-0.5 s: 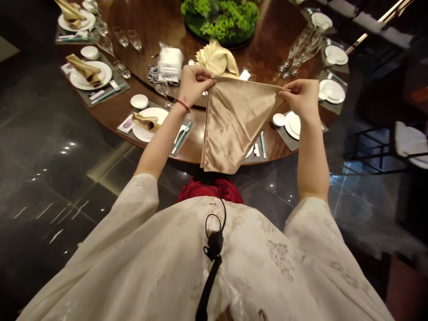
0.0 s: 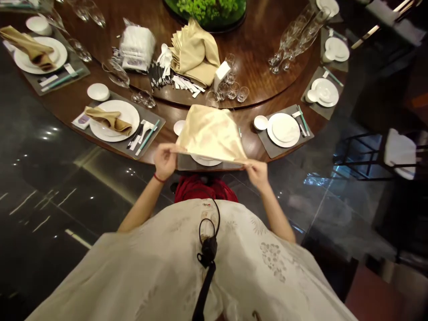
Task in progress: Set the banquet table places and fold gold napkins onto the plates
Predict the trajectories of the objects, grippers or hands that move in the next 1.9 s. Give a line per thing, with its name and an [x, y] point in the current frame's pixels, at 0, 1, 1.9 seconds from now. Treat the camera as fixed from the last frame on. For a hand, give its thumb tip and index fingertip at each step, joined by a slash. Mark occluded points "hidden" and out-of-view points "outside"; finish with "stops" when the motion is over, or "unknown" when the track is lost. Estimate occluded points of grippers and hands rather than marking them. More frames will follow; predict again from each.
gold satin napkin: [210, 136] [210, 150] [208, 153]
left hand: [175, 149]/[173, 150] [194, 171]/[191, 172] [191, 164]/[191, 164]
right hand: [243, 165]/[238, 167] [224, 174]/[225, 175] [225, 165]/[224, 167]

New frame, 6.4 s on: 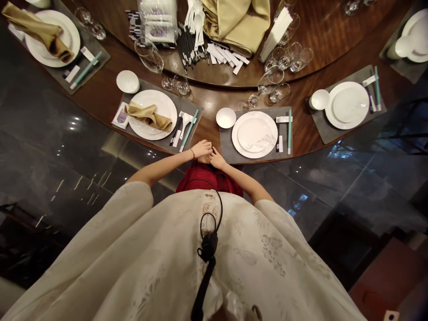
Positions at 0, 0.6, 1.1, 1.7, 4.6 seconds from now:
gold satin napkin: [208, 156] [211, 156] [257, 145] [262, 138] [255, 138]
left hand: [209, 152]/[210, 153] [209, 159]/[207, 154] [258, 145]/[259, 143] [250, 136]/[257, 131] unknown
right hand: [210, 160]/[204, 160] [213, 156]/[214, 154] [257, 148]/[253, 147] [254, 146]/[254, 145] [276, 164]/[274, 168]

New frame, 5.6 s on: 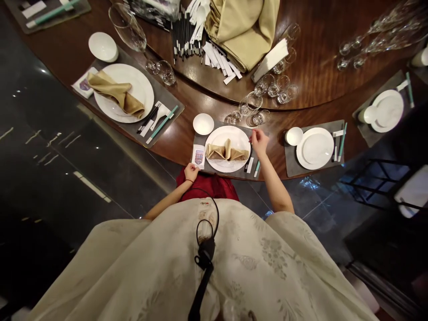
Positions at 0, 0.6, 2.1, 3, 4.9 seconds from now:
white ceramic spoon: hidden hidden [243, 157] [259, 150] [263, 151]
round wooden turntable: [288, 36] [288, 36] [288, 36] [288, 36] outside
left hand: [197, 168]/[194, 168] [192, 160]/[187, 161] [230, 166]/[232, 164] [259, 169]/[255, 157] [289, 124]/[289, 114]
right hand: [253, 131]/[251, 130] [213, 103]/[213, 103] [235, 157]/[233, 161] [253, 153]/[255, 153] [358, 53]/[357, 50]

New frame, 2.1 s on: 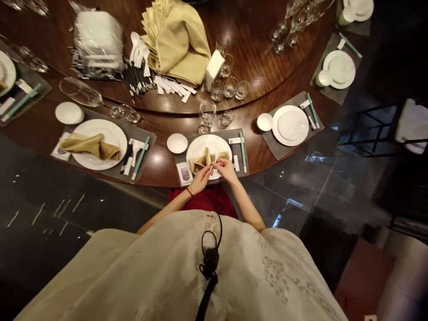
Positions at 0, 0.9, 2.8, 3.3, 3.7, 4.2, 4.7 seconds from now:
white ceramic spoon: [216, 159] [238, 146] stops
tall stemmed glass: hidden hidden [313, 5] [302, 78] [298, 84] [293, 90] [293, 90]
small glass tumbler: hidden hidden [384, 7] [384, 7] [384, 7] [359, 20] [338, 55]
round wooden turntable: [181, 36] [181, 36] [247, 0] [256, 11] [253, 7] outside [254, 3]
left hand: [211, 172]/[214, 169] [238, 164]/[230, 155] [257, 113]/[253, 105] [264, 106]/[261, 102] [244, 112]/[237, 108] [246, 108]/[244, 104] [241, 100]/[226, 98]
right hand: [211, 162]/[214, 165] [236, 150]/[238, 150] [286, 35]/[285, 33] [284, 95]/[281, 93] unknown

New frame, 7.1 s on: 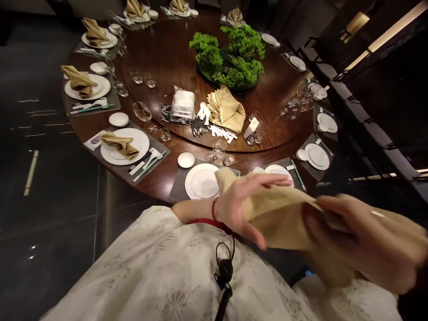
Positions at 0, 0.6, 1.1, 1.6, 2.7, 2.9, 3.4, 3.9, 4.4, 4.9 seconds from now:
gold satin napkin: [288, 218] [248, 293] [219, 275] [117, 260] [99, 238] [105, 233] [113, 208] [123, 194] [119, 196] [118, 214]
left hand: [279, 241]/[287, 178] [256, 292]/[267, 287] [170, 279]/[185, 274] unknown
right hand: [299, 209]/[304, 207] [278, 286]/[271, 285] [268, 266]/[260, 261] [250, 240]/[243, 234] [98, 243]/[119, 233] [104, 241]/[124, 231] [169, 230]/[170, 234] [181, 187]/[187, 182] [118, 179]/[128, 174] [103, 184]/[105, 179]

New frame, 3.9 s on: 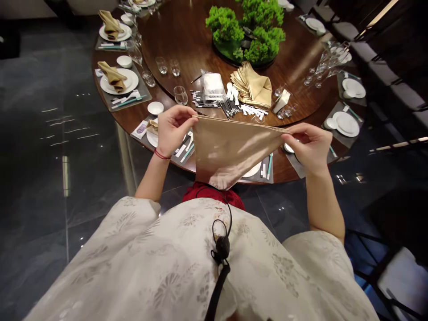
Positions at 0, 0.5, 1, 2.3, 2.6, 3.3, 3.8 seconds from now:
gold satin napkin: [231, 150] [228, 152] [231, 165] [288, 161] [296, 159] [219, 149] [217, 149]
left hand: [199, 118]/[194, 115] [231, 138]/[226, 132] [220, 140]/[209, 134] [217, 158]/[217, 158] [214, 176]/[216, 177] [204, 171]/[208, 171] [200, 174]/[201, 175]
right hand: [284, 137]/[285, 133] [233, 134]/[231, 134] [219, 141]/[215, 139] [330, 137]/[333, 126] [331, 132]/[337, 123] [223, 150]/[221, 148] [224, 182]/[219, 179]

